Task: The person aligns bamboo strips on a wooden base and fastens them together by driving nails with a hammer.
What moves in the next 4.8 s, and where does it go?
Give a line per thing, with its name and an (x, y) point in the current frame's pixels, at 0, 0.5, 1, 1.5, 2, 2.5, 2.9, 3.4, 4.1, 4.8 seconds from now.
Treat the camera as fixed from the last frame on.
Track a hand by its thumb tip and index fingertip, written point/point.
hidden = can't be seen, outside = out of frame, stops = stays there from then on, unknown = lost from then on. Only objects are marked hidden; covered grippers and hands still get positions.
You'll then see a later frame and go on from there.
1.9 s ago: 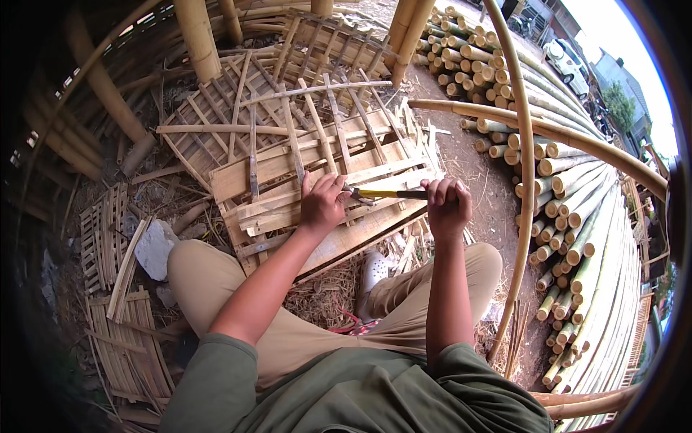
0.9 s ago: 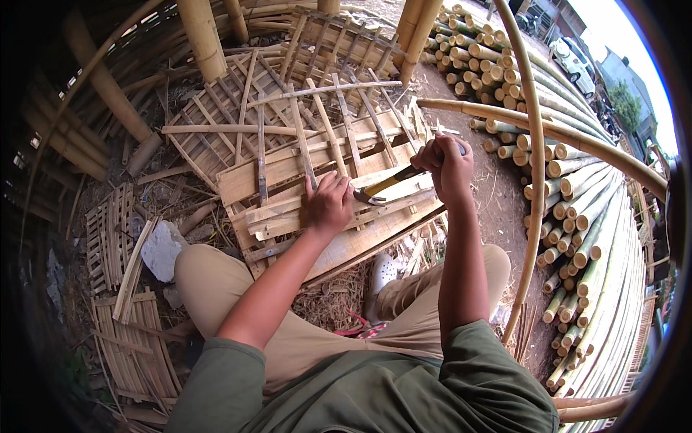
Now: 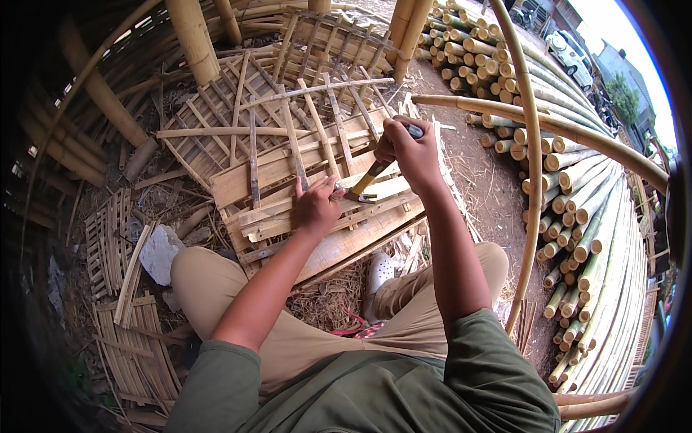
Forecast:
claw hammer with yellow and black handle: (375, 170) (369, 167) (360, 172) (355, 180) (380, 173) (402, 167) (417, 189) (412, 197) (434, 196) (434, 216)
left hand: (340, 189)/(337, 178) (338, 189)/(334, 179) (335, 190)/(332, 180) (333, 190)/(330, 179) (325, 187)/(321, 179) (340, 191)/(339, 180) (347, 193)/(346, 179) (371, 213)/(360, 204) (373, 214)/(372, 208) (331, 185)/(338, 181)
right hand: (384, 119)/(389, 142) (364, 118)/(370, 140) (345, 116)/(349, 137) (330, 118)/(334, 137) (264, 151)/(281, 156) (438, 115)/(442, 136) (477, 172)/(473, 185) (468, 194)/(465, 203) (490, 204)/(485, 212) (495, 196)/(488, 210)

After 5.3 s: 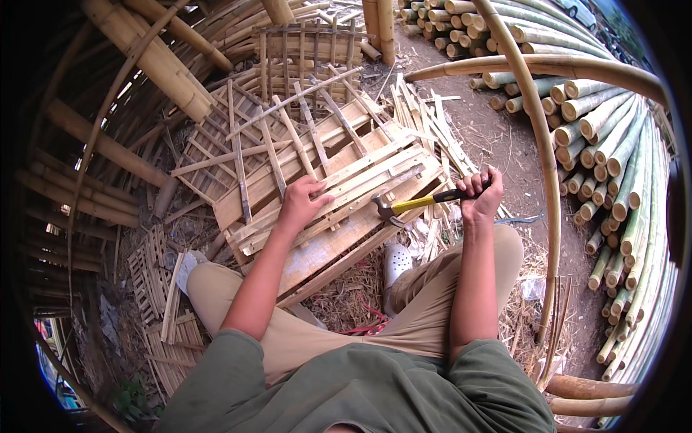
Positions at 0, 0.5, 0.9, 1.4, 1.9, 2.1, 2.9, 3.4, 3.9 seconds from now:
claw hammer with yellow and black handle: (428, 200) (428, 199) (427, 199) (423, 198) (441, 174) (428, 141) (412, 150) (473, 123) (458, 126)
bamboo strip lattice panel: (308, 169) (308, 169) (308, 169) (308, 169) (308, 169) (308, 169) (304, 165) (296, 149) (296, 148)
left hand: (333, 199)/(324, 184) (332, 197)/(328, 184) (341, 203)/(340, 197) (342, 205)/(343, 199) (342, 205)/(344, 200) (342, 204)/(344, 198) (321, 215)/(328, 194) (294, 185)/(299, 157) (288, 180)/(289, 147)
right hand: (491, 165)/(488, 183) (490, 164)/(487, 182) (489, 164)/(485, 180) (469, 161)/(460, 177) (509, 166)/(495, 168) (499, 165)/(483, 164) (458, 172)/(438, 165) (496, 186)/(484, 157) (487, 187)/(467, 170)

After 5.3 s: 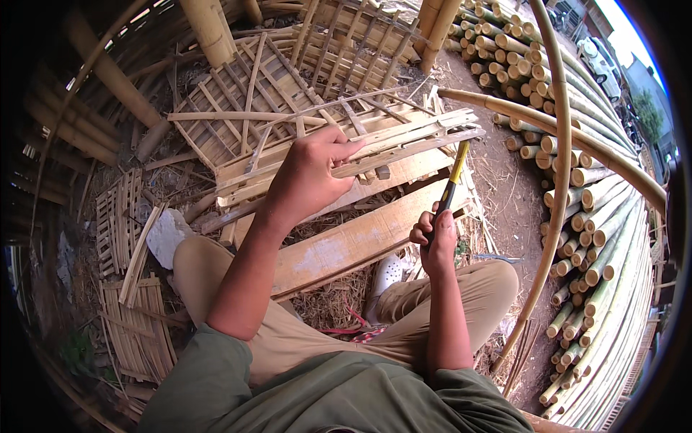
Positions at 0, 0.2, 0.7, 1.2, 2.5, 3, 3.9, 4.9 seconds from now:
claw hammer with yellow and black handle: (453, 180) (450, 190) (412, 196) (411, 211) (411, 211) (411, 211) hidden hidden
left hand: (346, 174)/(365, 140) (341, 172)/(361, 136) (341, 171)/(362, 138) (340, 171)/(360, 139) (346, 170)/(364, 138) (341, 171)/(360, 136) (347, 173)/(367, 144) (350, 178)/(371, 153)
right hand: (444, 208)/(435, 211) (436, 213)/(435, 220) (403, 228)/(421, 224) (379, 178)/(438, 150) (399, 184)/(410, 176) (392, 162)/(397, 157) (378, 163)/(396, 145) (380, 161)/(402, 149)

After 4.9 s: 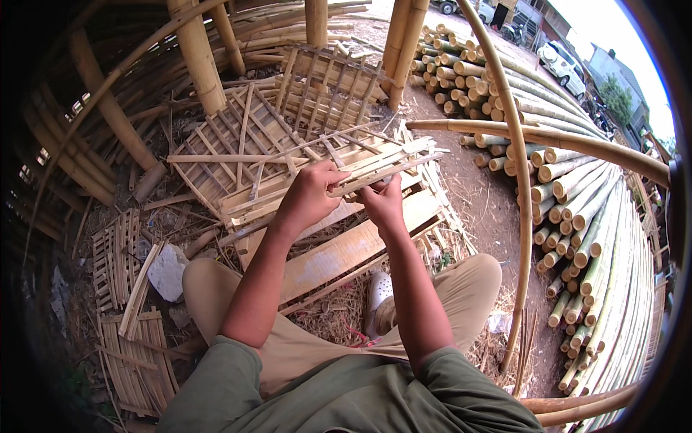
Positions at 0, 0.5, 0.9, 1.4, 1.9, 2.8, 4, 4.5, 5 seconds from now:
claw hammer with yellow and black handle: hidden hidden hidden hidden (390, 210) (392, 214) (398, 210) (439, 203) (417, 205)
bamboo strip lattice panel: (328, 168) (326, 169) (328, 166) (330, 167) (316, 165) (288, 107) (277, 105) (260, 120) (257, 126)
left hand: (336, 195)/(351, 173) (334, 199)/(347, 177) (333, 198)/(346, 173) (333, 197)/(346, 172) (318, 180)/(330, 154) (273, 70)/(292, 47) (233, 14)/outside (202, 43)/(230, 14) (216, 20)/(218, 29)
right hand: (360, 182)/(376, 171) (360, 189)/(374, 180) (351, 195)/(372, 179) (360, 193)/(370, 184) (391, 241)/(400, 232) (382, 244)/(393, 234) (391, 232)/(397, 227) (414, 219)/(420, 219) (398, 226)/(406, 223)

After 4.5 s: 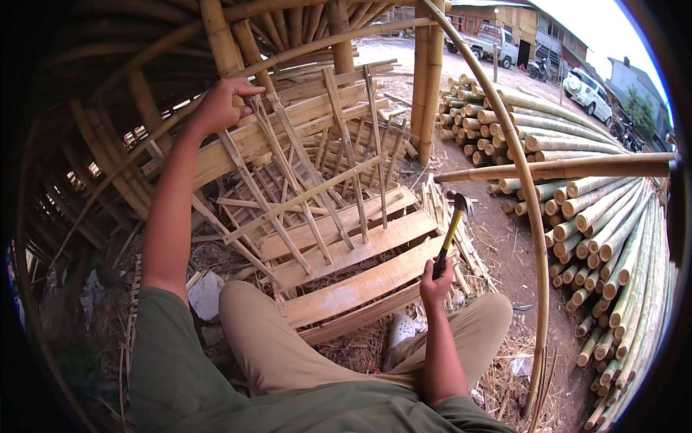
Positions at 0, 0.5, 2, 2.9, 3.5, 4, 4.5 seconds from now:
claw hammer with yellow and black handle: (447, 244) (427, 245) (376, 112) (350, 97) (349, 104) (343, 104) (356, 96)
left hand: (250, 111)/(269, 89) (258, 95)/(261, 100) (294, 96)/(281, 103) (282, 92)/(279, 105) (283, 91)/(273, 105) (279, 97)/(269, 105) (290, 94)/(281, 108)
right hand: (428, 260)/(434, 261) (413, 267)/(420, 264) (402, 139)/(410, 141) (375, 116)/(374, 92) (370, 117)/(371, 101) (358, 124)/(360, 106) (366, 130)/(372, 113)

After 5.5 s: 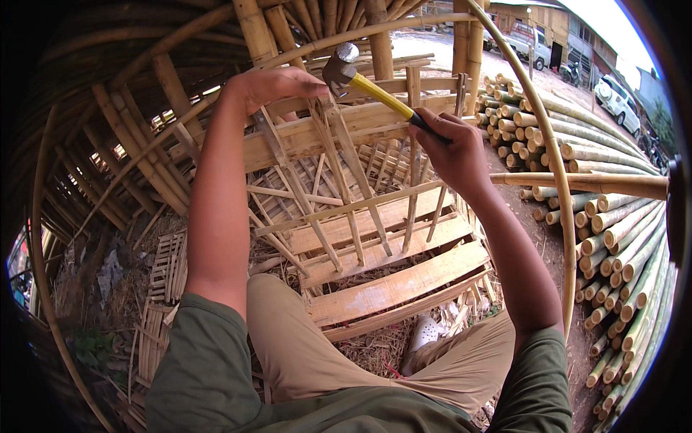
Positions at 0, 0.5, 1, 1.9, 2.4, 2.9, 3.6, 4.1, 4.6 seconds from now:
claw hammer with yellow and black handle: (396, 105) (395, 118) (389, 107) (386, 103) (376, 104) (375, 110) (398, 97) (394, 98) (414, 93)
left hand: (328, 89)/(324, 95) (306, 112)/(321, 102) (305, 109)/(314, 100) (321, 92)/(323, 97) (318, 92)/(320, 99) (320, 92)/(321, 97) (331, 90)/(331, 98) (332, 93)/(332, 99) (341, 93)/(330, 104)
right hand: (413, 132)/(417, 112) (414, 137)/(413, 118) (406, 136)/(408, 118) (398, 133)/(399, 105) (389, 142)/(392, 106) (388, 157)/(390, 119) (420, 133)/(413, 101) (417, 135)/(411, 107) (451, 116)/(434, 94)

